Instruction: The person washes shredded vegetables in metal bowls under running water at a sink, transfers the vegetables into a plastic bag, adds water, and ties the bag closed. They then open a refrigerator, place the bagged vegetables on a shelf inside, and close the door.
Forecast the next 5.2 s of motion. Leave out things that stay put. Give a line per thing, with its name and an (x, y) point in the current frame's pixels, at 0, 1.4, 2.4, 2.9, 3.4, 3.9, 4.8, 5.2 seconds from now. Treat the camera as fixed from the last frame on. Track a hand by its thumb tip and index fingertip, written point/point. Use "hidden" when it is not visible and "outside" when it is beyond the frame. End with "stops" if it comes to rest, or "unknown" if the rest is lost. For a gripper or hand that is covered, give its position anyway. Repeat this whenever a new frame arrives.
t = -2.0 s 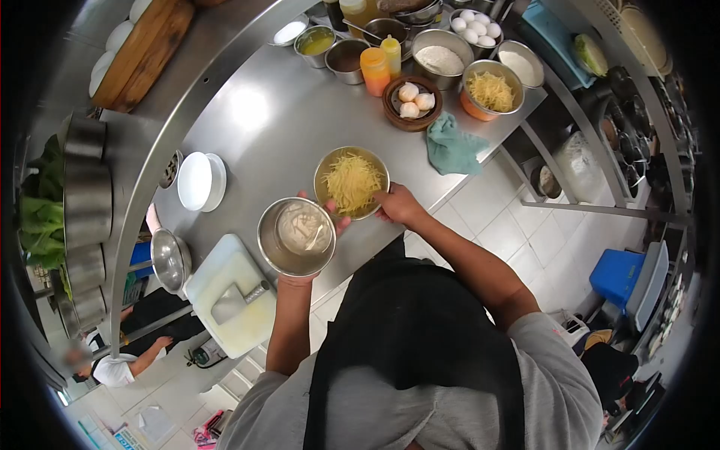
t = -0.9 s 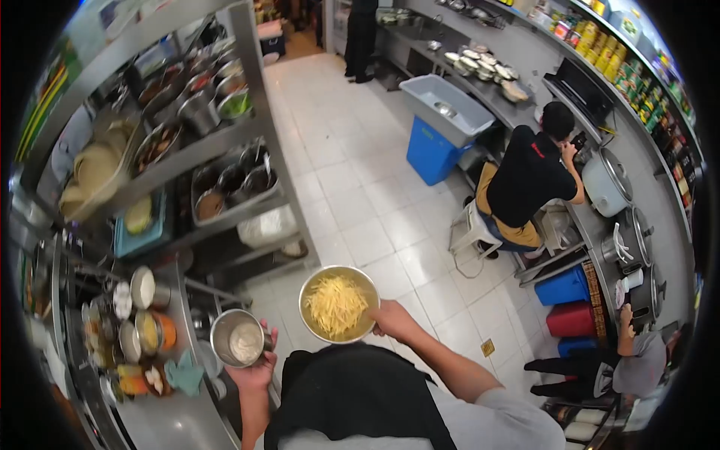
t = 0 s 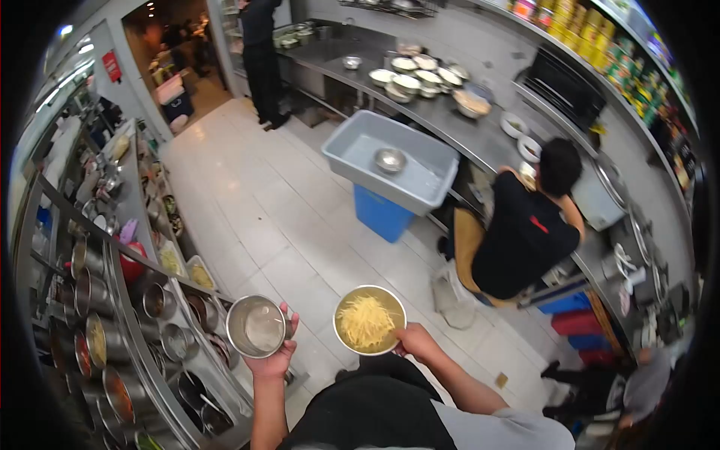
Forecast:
small straight-sided steel container: (257, 327) (248, 82) (290, 45) (315, 48) (327, 43) (320, 38) (342, 37) (338, 37)
round steel mixing bowl: (370, 321) (319, 89) (353, 60) stops
shredded yellow vegetables: (366, 321) (317, 91) (352, 61) stops
left hand: (235, 326)/(261, 304) (237, 89)/(253, 87) (283, 47)/(292, 47) (310, 45)/(315, 51) (325, 41)/(326, 47) (318, 40)/(320, 41) (344, 32)/(345, 38) (337, 34)/(341, 40)
right hand: (392, 331)/(389, 340) (326, 95)/(323, 98) (337, 66)/(333, 70) (333, 44)/(332, 48) (335, 41)/(335, 46) (354, 37)/(359, 37) (349, 33)/(345, 35) (344, 35)/(344, 37)

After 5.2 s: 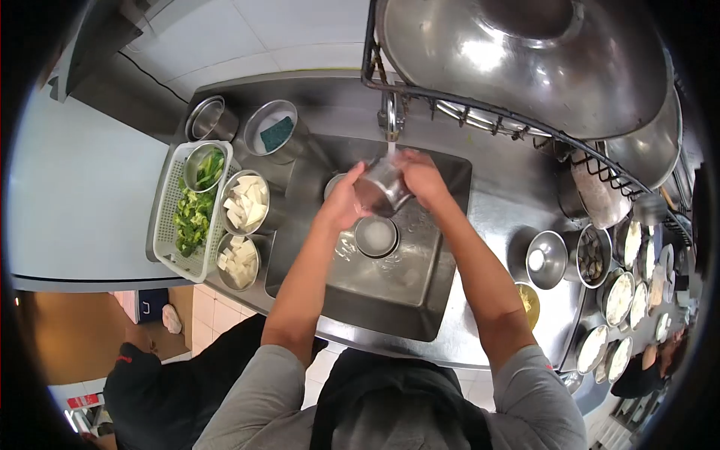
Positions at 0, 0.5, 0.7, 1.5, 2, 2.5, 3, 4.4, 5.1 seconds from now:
small straight-sided steel container: (382, 188) (466, 238) (489, 242) stops
round steel mixing bowl: (526, 306) (526, 306) (526, 306) (488, 297) (482, 286) (475, 281) (444, 284) (465, 259) (449, 253)
shredded yellow vegetables: (524, 301) (524, 301) (524, 301) (484, 302) (469, 288) (482, 282) (491, 233) hidden hidden
left hand: (359, 163)/(379, 170) (457, 265)/(447, 261) (479, 268)/(473, 261) (464, 321)/(482, 298) (476, 318)/(461, 278) (452, 299)/(468, 283) (417, 302)/(432, 284) (437, 289)/(440, 263) (419, 292)/(407, 259)
right hand: (392, 158)/(389, 161) (549, 272)/(552, 261) (537, 323)/(548, 317) (510, 321)/(526, 284) (469, 308)/(477, 280) (489, 295)/(496, 263) (496, 246)/(500, 219) (442, 311)/(441, 300) (432, 311)/(429, 297)

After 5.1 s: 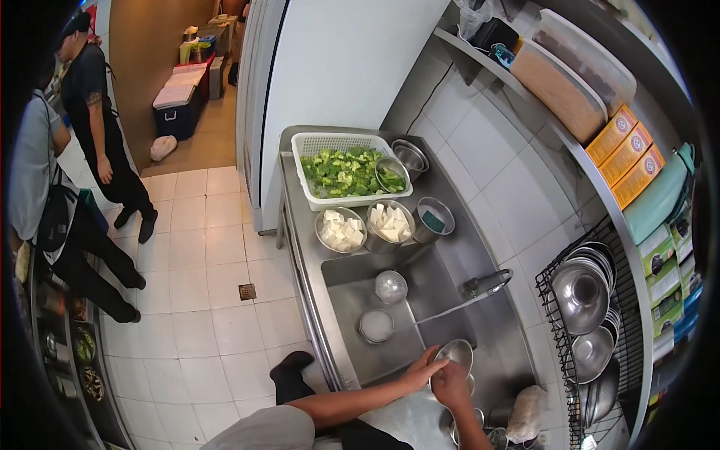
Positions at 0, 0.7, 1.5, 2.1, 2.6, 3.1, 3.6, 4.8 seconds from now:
round steel mixing bowl: (451, 363) (440, 349) (445, 341) (428, 326) (457, 310) (443, 318) (466, 300) (566, 333)
left hand: (445, 359)/(439, 344) (434, 333)/(430, 339) (433, 324)/(433, 340) (426, 311)/(421, 315) (446, 299)/(445, 299) (453, 315)/(466, 303) (457, 298)/(450, 305) (556, 340)/(571, 316)
right hand: (432, 378)/(434, 370) (412, 372)/(420, 369) (462, 336)/(458, 347) (487, 375)/(488, 375) (501, 346)/(492, 343) (463, 311)/(455, 308) (448, 308)/(449, 307) (558, 348)/(586, 346)

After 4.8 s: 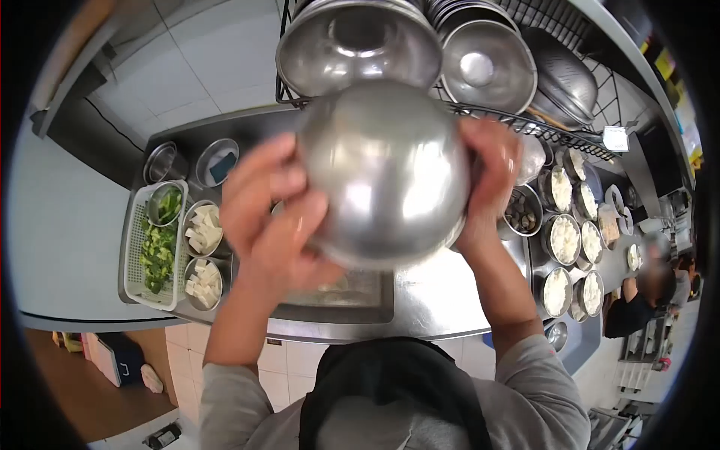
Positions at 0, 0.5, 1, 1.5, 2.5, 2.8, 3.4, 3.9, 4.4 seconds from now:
small straight-sided steel container: (417, 222) (417, 222) (419, 222) (342, 226) (327, 219) (329, 223) (324, 221) (322, 194) (311, 180)
round steel mixing bowl: (380, 173) (365, 67) hidden hidden hidden hidden hidden hidden hidden
shredded yellow vegetables: (418, 222) (418, 222) (419, 223) (341, 226) (325, 221) (327, 226) (323, 222) (320, 196) (310, 181)
left hand: (361, 233)/(319, 191) (294, 34)/outside (300, 168)/(266, 140) (307, 211)/(337, 205) (294, 213)/(319, 202) (298, 213)/(324, 204) (291, 215)/(318, 204) (293, 197)/(316, 184) (284, 181)/(306, 170)
right hand: (421, 159)/(460, 122) (431, 104)/(450, 62) (427, 235)/(428, 238) (360, 216)/(358, 201) (326, 203)/(321, 199) (329, 206)/(325, 202) (328, 203)/(329, 202) (323, 201)/(320, 180) (320, 177)/(314, 170)

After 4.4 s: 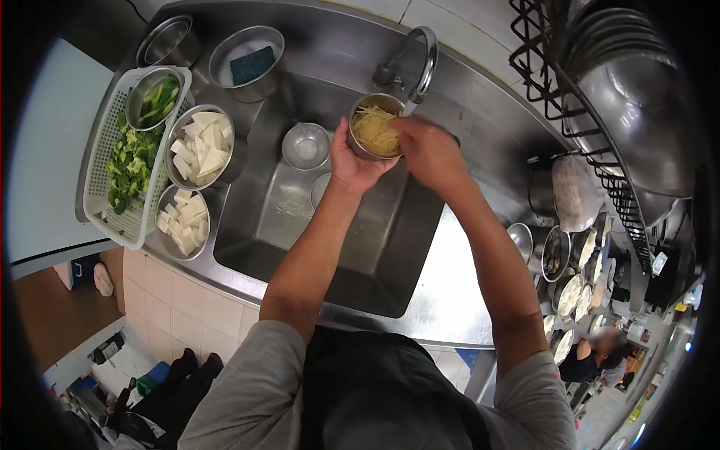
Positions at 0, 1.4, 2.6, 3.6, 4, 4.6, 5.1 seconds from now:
small straight-sided steel container: (377, 127) (390, 140) (380, 126) (386, 138) (381, 134) (407, 142) (437, 135)
shredded yellow vegetables: (376, 129) (381, 138) (376, 127) (376, 137) (370, 136) (406, 142) (440, 135)
left hand: (343, 117)/(376, 112) (361, 129)/(393, 128) (350, 113)/(380, 111) (355, 127)/(385, 123) (353, 124)/(384, 118) (379, 119)/(410, 125) (416, 106)/(442, 116)
right hand: (405, 139)/(399, 124) (392, 157)/(389, 148) (395, 154)/(400, 154) (386, 143)/(381, 133) (380, 131)/(376, 119) (436, 147)/(440, 149) (468, 146)/(471, 151)

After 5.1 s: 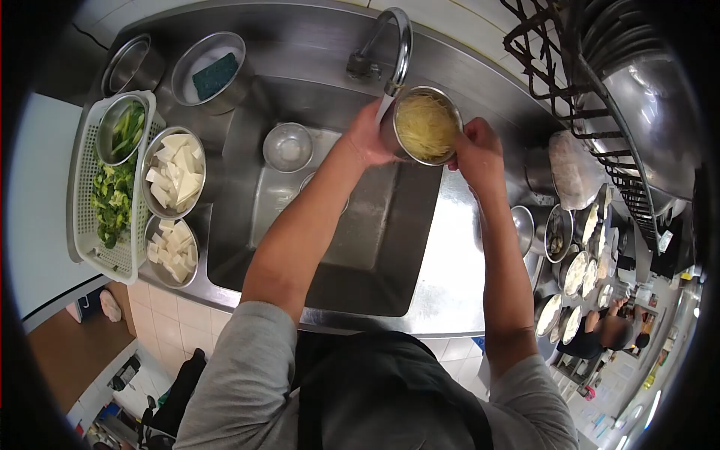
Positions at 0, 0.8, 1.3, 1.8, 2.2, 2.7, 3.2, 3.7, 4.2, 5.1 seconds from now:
small straight-sided steel container: (422, 126) (387, 163) (383, 155) (385, 143) (398, 156) (399, 161) (409, 170) (387, 161) (364, 127) (367, 132)
shredded yellow vegetables: (425, 126) (384, 162) (375, 149) hidden hidden hidden hidden hidden (358, 140) (364, 132)
left hand: (395, 96)/(425, 103) (351, 142)/(391, 138) (347, 142)/(382, 131) (381, 124)/(376, 118) (382, 185)/(367, 114) (374, 183)/(378, 124) (389, 197)/(415, 167) (384, 201)/(362, 149) (344, 118)/(367, 126) (338, 121)/(347, 125)
right hand: (457, 135)/(461, 139) (396, 173)/(398, 171) (370, 159)/(383, 132) (401, 126)/(392, 116) (413, 141)/(396, 131) (424, 146)/(398, 128) (429, 155)/(403, 134) (409, 146)/(385, 141) (361, 127)/(358, 117) (380, 184)/(374, 171)

